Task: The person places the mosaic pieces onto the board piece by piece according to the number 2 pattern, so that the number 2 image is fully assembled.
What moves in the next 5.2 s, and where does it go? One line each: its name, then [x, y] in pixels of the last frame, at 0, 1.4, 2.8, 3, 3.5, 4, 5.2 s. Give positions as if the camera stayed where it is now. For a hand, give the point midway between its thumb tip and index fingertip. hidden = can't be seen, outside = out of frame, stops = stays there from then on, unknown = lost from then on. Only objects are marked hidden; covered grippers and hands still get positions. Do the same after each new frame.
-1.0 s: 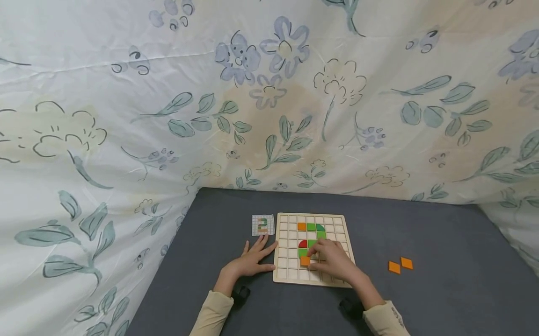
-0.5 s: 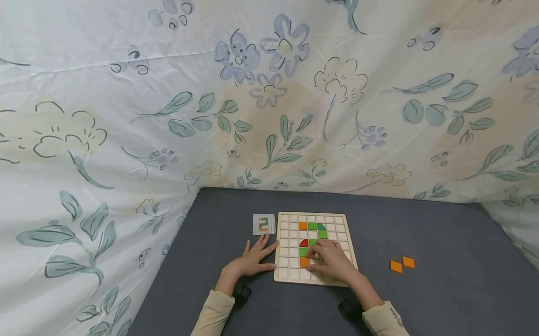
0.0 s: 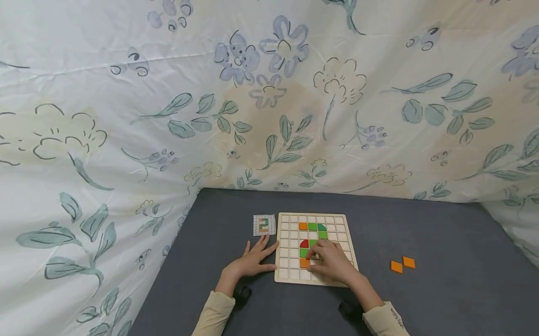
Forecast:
orange square tile: [397, 267] [397, 267] [397, 267] [397, 267] [397, 267] [396, 267] [381, 260]
right hand: [310, 267] [335, 253] [374, 262] [378, 264] [389, 268] [399, 273] [387, 265]

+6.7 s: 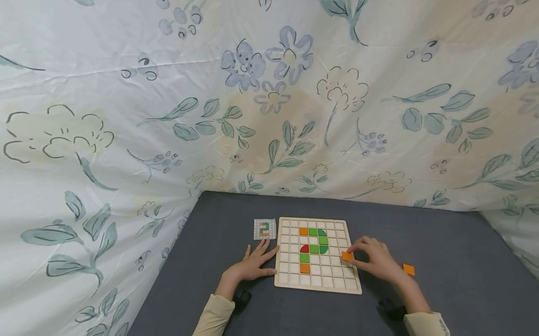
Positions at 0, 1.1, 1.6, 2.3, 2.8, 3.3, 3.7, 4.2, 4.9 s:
orange square tile: [347, 257] [325, 262] [318, 266] stops
right hand: [351, 260] [327, 266] [321, 269] [319, 272] [320, 273] [323, 272] [327, 268] [344, 267] [369, 262]

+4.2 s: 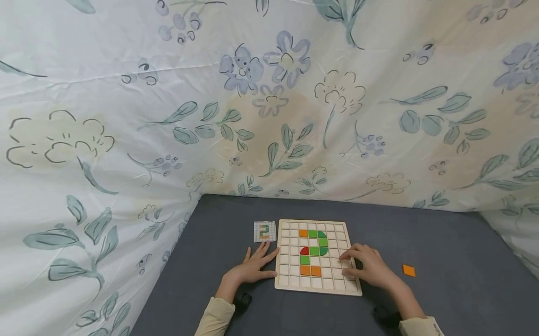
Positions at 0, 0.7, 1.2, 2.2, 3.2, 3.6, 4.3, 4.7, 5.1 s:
orange square tile: [408, 271] [408, 271] [408, 271] [408, 271] [409, 270] [408, 271] [397, 266] [388, 262] [378, 260]
right hand: [343, 268] [368, 263] [380, 265] [399, 272] [414, 277] [415, 278] [404, 272] [394, 268] [384, 265]

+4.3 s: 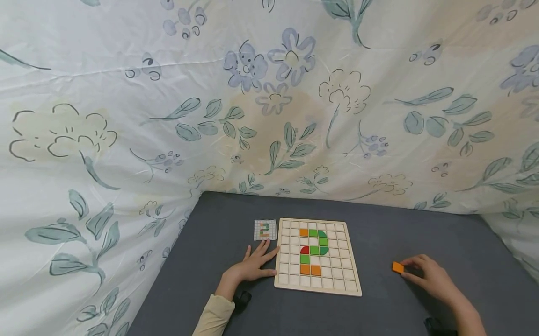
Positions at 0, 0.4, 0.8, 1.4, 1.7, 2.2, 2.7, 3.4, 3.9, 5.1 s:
orange square tile: [398, 267] [388, 263] [379, 261] [361, 257] [355, 256] [348, 257] [343, 261] [335, 265] [330, 268] [328, 271]
right hand: [405, 273] [394, 269] [385, 266] [366, 261] [359, 260] [354, 261] [348, 264] [339, 269] [334, 272] [332, 275]

